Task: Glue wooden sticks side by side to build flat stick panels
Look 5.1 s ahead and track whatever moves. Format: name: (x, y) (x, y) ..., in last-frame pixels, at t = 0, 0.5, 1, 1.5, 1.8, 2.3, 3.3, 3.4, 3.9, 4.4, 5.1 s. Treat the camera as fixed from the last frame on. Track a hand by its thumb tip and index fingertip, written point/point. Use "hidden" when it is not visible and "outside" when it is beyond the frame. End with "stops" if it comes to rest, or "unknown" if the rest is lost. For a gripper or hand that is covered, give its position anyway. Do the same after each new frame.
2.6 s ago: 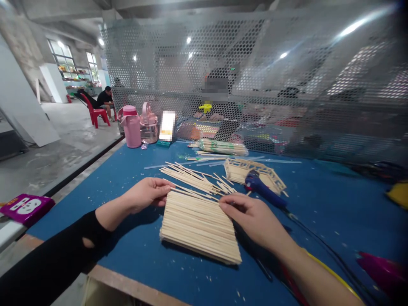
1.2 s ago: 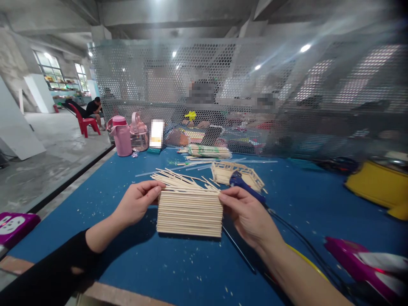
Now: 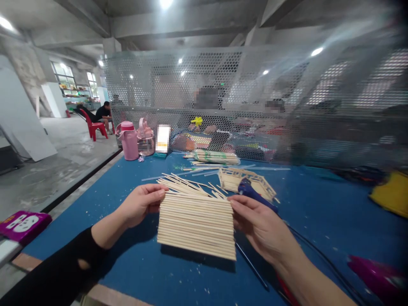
wooden stick panel: (196, 226) (200, 227) (188, 235) (186, 239) (186, 239) (192, 244) (191, 250) (191, 250) (191, 250) (200, 255) (199, 253)
blue hot glue gun: (253, 193) (253, 193) (253, 193) (253, 193) (253, 193) (253, 193) (248, 192) (249, 191) (265, 173) (196, 194) (189, 194)
thin wooden stick: hidden hidden hidden hidden hidden hidden hidden hidden (145, 194) (154, 206) (153, 206)
left hand: (167, 192)/(167, 190) (165, 190)/(168, 189) (163, 200)/(165, 196) (164, 205)/(162, 208) (159, 205)/(160, 209) (192, 213)/(191, 223) (193, 215)/(195, 225) (194, 213)/(195, 223) (156, 202)/(149, 208) (166, 221)/(150, 217) (167, 221)/(150, 215)
right hand: (228, 200)/(228, 199) (229, 201)/(230, 200) (213, 216)/(216, 215) (213, 219)/(215, 218) (212, 219)/(214, 218) (211, 218)/(214, 219) (259, 205)/(252, 198) (256, 204)/(249, 196) (259, 185)/(265, 203) (201, 197)/(213, 216) (193, 197)/(190, 204)

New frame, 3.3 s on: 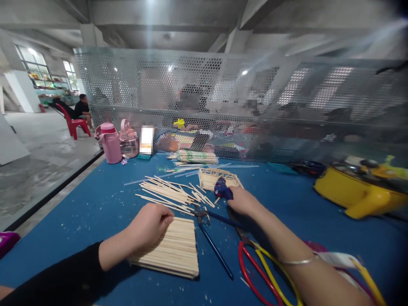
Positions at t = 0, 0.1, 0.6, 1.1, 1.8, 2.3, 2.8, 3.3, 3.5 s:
blue hot glue gun: (223, 190) (223, 189) (233, 175) (173, 199) (168, 199) (168, 199) (216, 203) (223, 213) (223, 214)
thin wooden stick: hidden hidden (125, 201) (134, 212) (134, 212) (134, 211) (129, 213) stops
left hand: (172, 217)/(174, 226) (172, 215)/(174, 225) (136, 208)/(130, 214) (146, 225)/(131, 223) (146, 226)/(131, 222) (146, 226)/(130, 221) (145, 220)/(129, 221) stops
right hand: (232, 201)/(226, 195) (229, 200)/(224, 193) (229, 187)/(233, 201) (178, 201)/(188, 218) (171, 202)/(169, 208) (171, 201)/(174, 212) (219, 206)/(219, 220) (229, 216)/(234, 231) (229, 216)/(236, 233)

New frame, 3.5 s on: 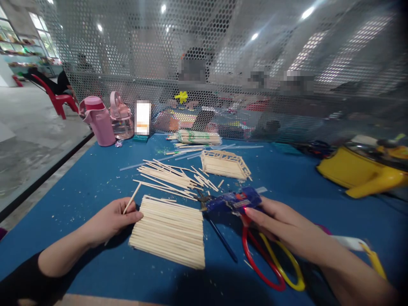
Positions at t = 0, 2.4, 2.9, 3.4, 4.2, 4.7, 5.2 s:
wooden stick panel: (170, 231) (181, 240) (180, 230) (178, 220) (176, 193) (174, 202) (176, 207)
blue hot glue gun: (233, 202) (227, 165) stops
left hand: (146, 212)/(126, 213) (181, 204)/(182, 214) (172, 190)/(175, 187) (149, 203)/(142, 173) (139, 175)/(151, 178) (146, 183)/(147, 184) (146, 185)/(150, 188)

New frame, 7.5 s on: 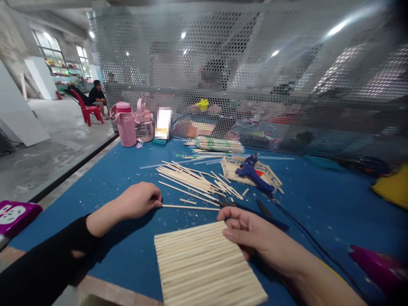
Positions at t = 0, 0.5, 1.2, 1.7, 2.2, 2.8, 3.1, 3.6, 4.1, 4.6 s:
wooden stick panel: (205, 266) (196, 228) (201, 218) (201, 240) (196, 252) (185, 232) (172, 230) (177, 230) (173, 224) (173, 224)
thin wooden stick: (189, 207) (192, 194) (203, 192) (195, 195) (197, 210) (225, 190) (237, 181) (228, 159) (210, 169) (211, 182)
left hand: (160, 203)/(158, 206) (168, 188)/(165, 199) (170, 189)/(172, 183) (172, 189)/(171, 187) (176, 207)/(172, 210) (173, 194)/(168, 191) (180, 188)/(173, 190) (171, 267)/(184, 235) (141, 243)/(161, 240) (128, 222)/(144, 216)
right hand: (220, 228)/(220, 222) (220, 210)/(223, 209) (238, 212)/(237, 199) (229, 217)/(226, 209) (222, 209)/(221, 215) (211, 208)/(215, 214) (236, 184)/(238, 193) (231, 178)/(232, 186) (212, 187)/(214, 196) (220, 205)/(223, 213)

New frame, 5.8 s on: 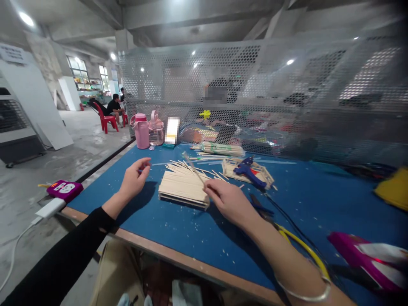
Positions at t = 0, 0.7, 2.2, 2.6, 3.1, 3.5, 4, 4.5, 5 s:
thin wooden stick: (196, 172) (185, 200) (185, 201) (186, 200) (180, 199) (182, 200) (180, 198) stops
left hand: (147, 169)/(151, 162) (158, 194)/(159, 194) (159, 194)/(162, 194) (161, 193)/(159, 192) (161, 195)/(159, 189) (161, 194)/(159, 193) (161, 194)/(158, 189) (159, 193)/(159, 192) (158, 192)/(151, 185)
right hand: (202, 189)/(205, 196) (210, 212)/(217, 207) (208, 208)/(213, 208) (209, 205)/(212, 206) (207, 203)/(211, 207) stops

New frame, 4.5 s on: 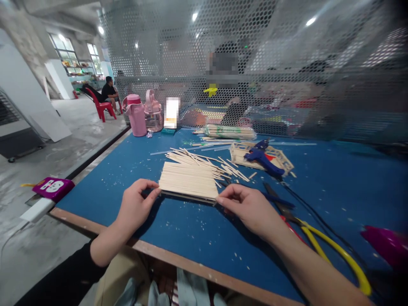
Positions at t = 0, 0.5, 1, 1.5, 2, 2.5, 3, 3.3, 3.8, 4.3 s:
wooden stick panel: (189, 182) (189, 182) (189, 182) (189, 182) (189, 182) (189, 182) (189, 182) (189, 182) (186, 184) (173, 196)
thin wooden stick: (185, 196) (182, 193) (181, 193) (181, 191) (181, 190) (181, 192) (184, 196) (186, 197) (185, 198) (174, 213)
left hand: (158, 188)/(159, 187) (158, 187)/(149, 178) (156, 186)/(155, 198) (160, 187)/(161, 185) (161, 184)/(162, 184) (159, 184)/(159, 190) (159, 192)/(160, 184) (160, 192)/(161, 189) (160, 196)/(160, 194) (137, 219)/(138, 217)
right hand: (216, 197)/(221, 201) (216, 197)/(220, 201) (216, 197)/(220, 201) (217, 197)/(221, 201) (217, 197)/(221, 201) (217, 197)/(220, 201) (216, 197)/(220, 201) (218, 197)/(222, 201) (216, 198)/(221, 202) (212, 204)/(214, 210)

